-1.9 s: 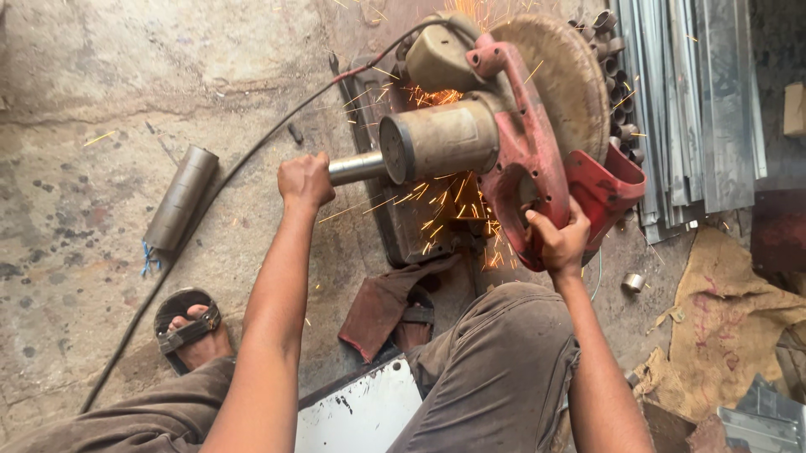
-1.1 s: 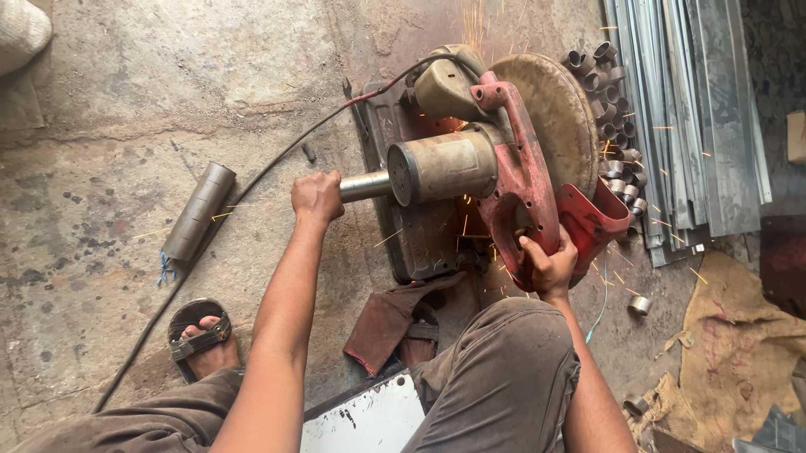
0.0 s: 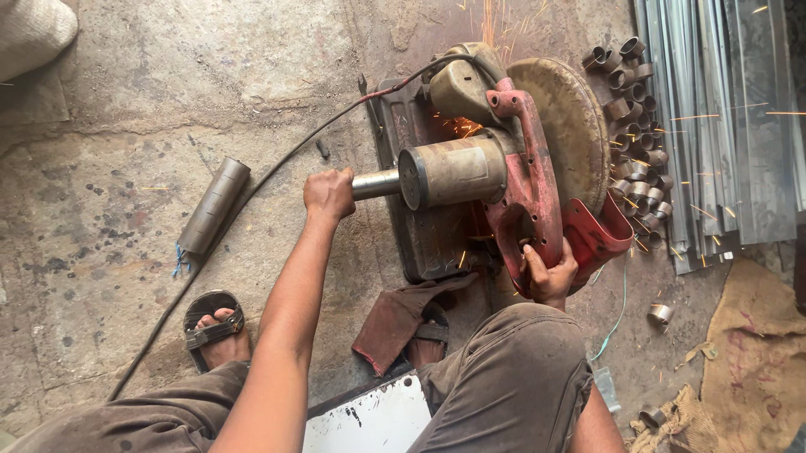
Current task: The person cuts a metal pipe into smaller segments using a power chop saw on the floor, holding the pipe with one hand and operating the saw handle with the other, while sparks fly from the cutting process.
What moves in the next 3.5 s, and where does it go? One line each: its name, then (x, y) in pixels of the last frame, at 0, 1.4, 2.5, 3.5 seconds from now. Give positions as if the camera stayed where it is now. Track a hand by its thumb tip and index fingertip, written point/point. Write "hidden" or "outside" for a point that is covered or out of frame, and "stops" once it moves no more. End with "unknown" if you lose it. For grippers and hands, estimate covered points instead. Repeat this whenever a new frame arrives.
red chop saw: (514, 170) (509, 171) (521, 129) (523, 110)
left hand: (341, 188)/(343, 184) (341, 211)/(341, 210) (339, 218)/(336, 199) (344, 185)/(346, 184)
right hand: (528, 247)/(533, 240) (523, 253)/(532, 239) (568, 169)/(572, 149) (580, 123)/(576, 110)

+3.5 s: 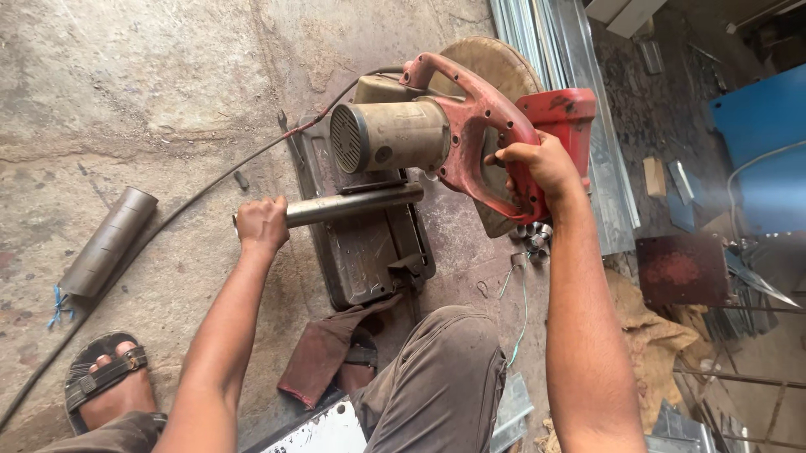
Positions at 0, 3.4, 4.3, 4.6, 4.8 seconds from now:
red chop saw: (456, 141) (460, 180) (439, 193) (437, 195) (434, 197)
long shiny metal pipe: (330, 209) (346, 175) (319, 212) stops
left hand: (273, 213)/(275, 212) (306, 185)/(309, 181) (290, 214)/(295, 203) stops
right hand: (504, 153)/(500, 142) (496, 231)/(504, 211) (464, 258)/(467, 250) (460, 259)/(465, 255) (457, 261)/(462, 257)

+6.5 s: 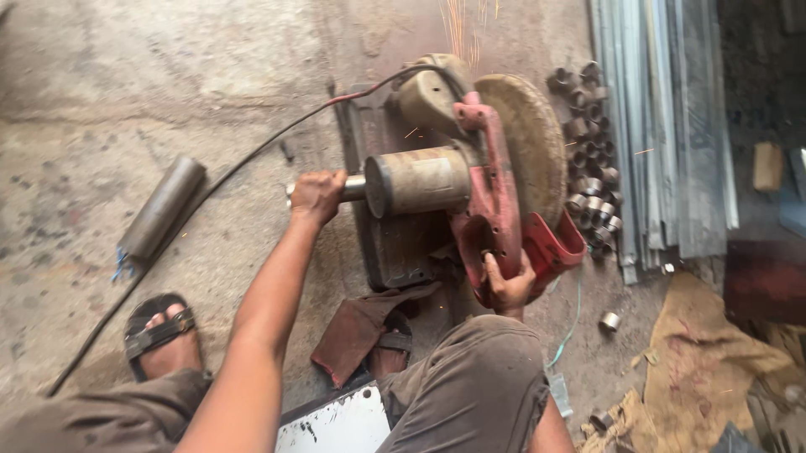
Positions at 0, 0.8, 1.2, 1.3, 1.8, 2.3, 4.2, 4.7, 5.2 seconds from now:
red chop saw: (476, 180) (470, 189) (469, 187) (470, 187) (475, 182) (491, 131) (559, 180) (552, 184) (493, 178)
long shiny metal pipe: (358, 187) (349, 194) (348, 197) (348, 197) (354, 193) (374, 196) hidden hidden (382, 175)
left hand: (330, 189)/(336, 181) (328, 216)/(332, 195) (328, 219)/(329, 210) (329, 217)/(329, 212) (331, 216)/(330, 202) (327, 212)/(328, 198) unknown
right hand: (488, 256)/(495, 252) (483, 258)/(488, 254) (484, 258)/(490, 253) (484, 259)/(490, 252) (494, 248)/(498, 239) (543, 135)/(546, 132) (616, 183)/(602, 173) (598, 184)/(587, 170) (523, 230)/(539, 215)

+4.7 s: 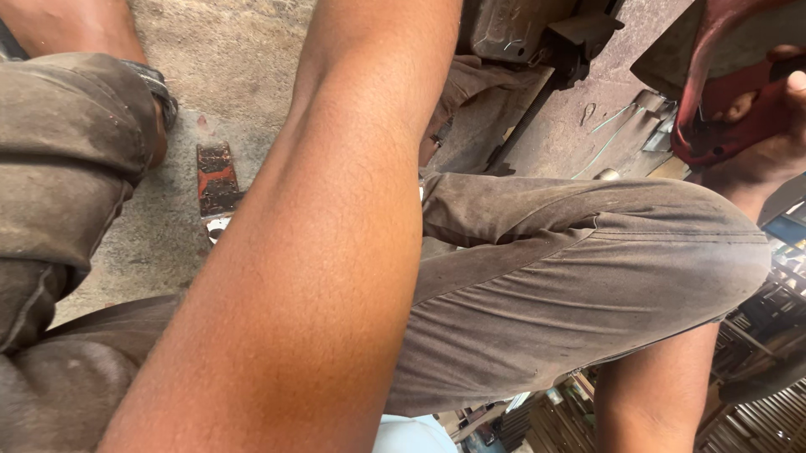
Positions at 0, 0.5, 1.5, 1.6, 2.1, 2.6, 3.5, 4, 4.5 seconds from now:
red chop saw: (712, 69) (664, 26) (625, 31) (623, 31) (607, 46) (591, 48) (575, 49) (576, 44) (576, 39)
right hand: (797, 94)/(785, 65) (663, 130)/(689, 114) (587, 133)/(610, 123) (582, 134)/(607, 123) (569, 145)/(589, 134) (551, 151)/(564, 141) (539, 157)/(558, 148) (536, 159)/(557, 152) (538, 165)/(557, 156)

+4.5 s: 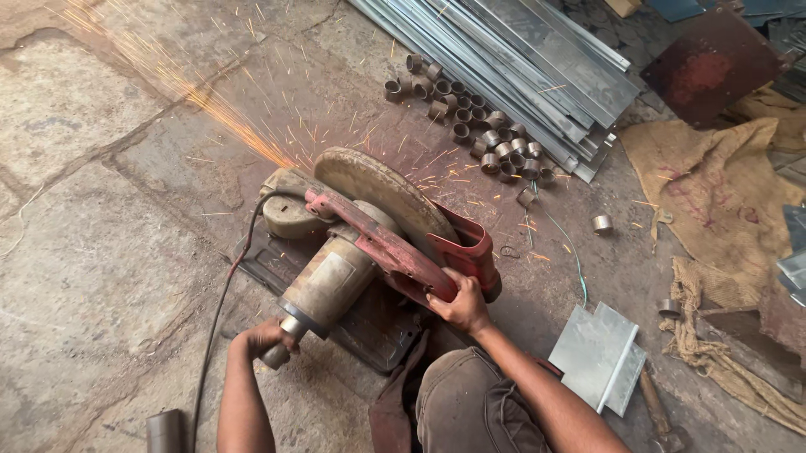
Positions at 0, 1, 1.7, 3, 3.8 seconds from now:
red chop saw: (368, 245) (339, 196) (329, 191) (321, 190) (319, 201)
long shiny metal pipe: (292, 330) (327, 286) (333, 303) (363, 245) (319, 286)
left hand: (294, 347)/(299, 334) (298, 338)/(295, 320) (290, 341)/(285, 329) (343, 255)/(340, 258) (286, 325)/(278, 310)
right hand: (429, 296)/(439, 272) (358, 177)/(362, 157) (338, 164)/(340, 155) (329, 165)/(334, 153) (333, 163)/(332, 155)

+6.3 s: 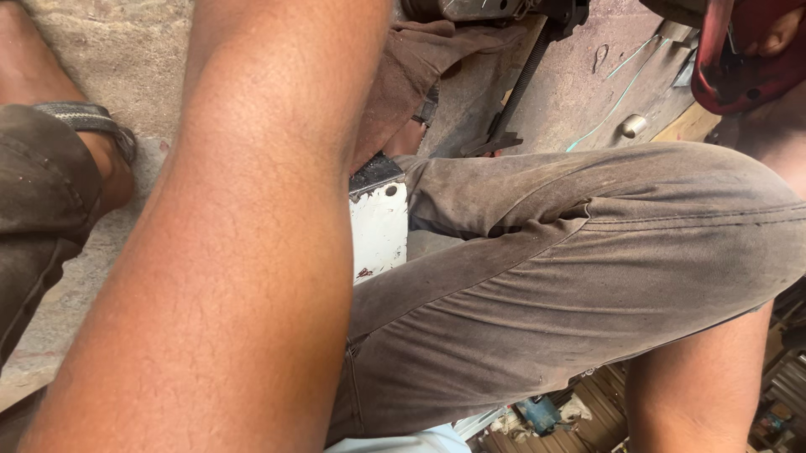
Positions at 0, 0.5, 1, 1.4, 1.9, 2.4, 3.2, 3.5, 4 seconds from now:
red chop saw: (737, 44) (737, 21) outside outside outside (595, 28) (562, 37) (562, 36) (573, 38)

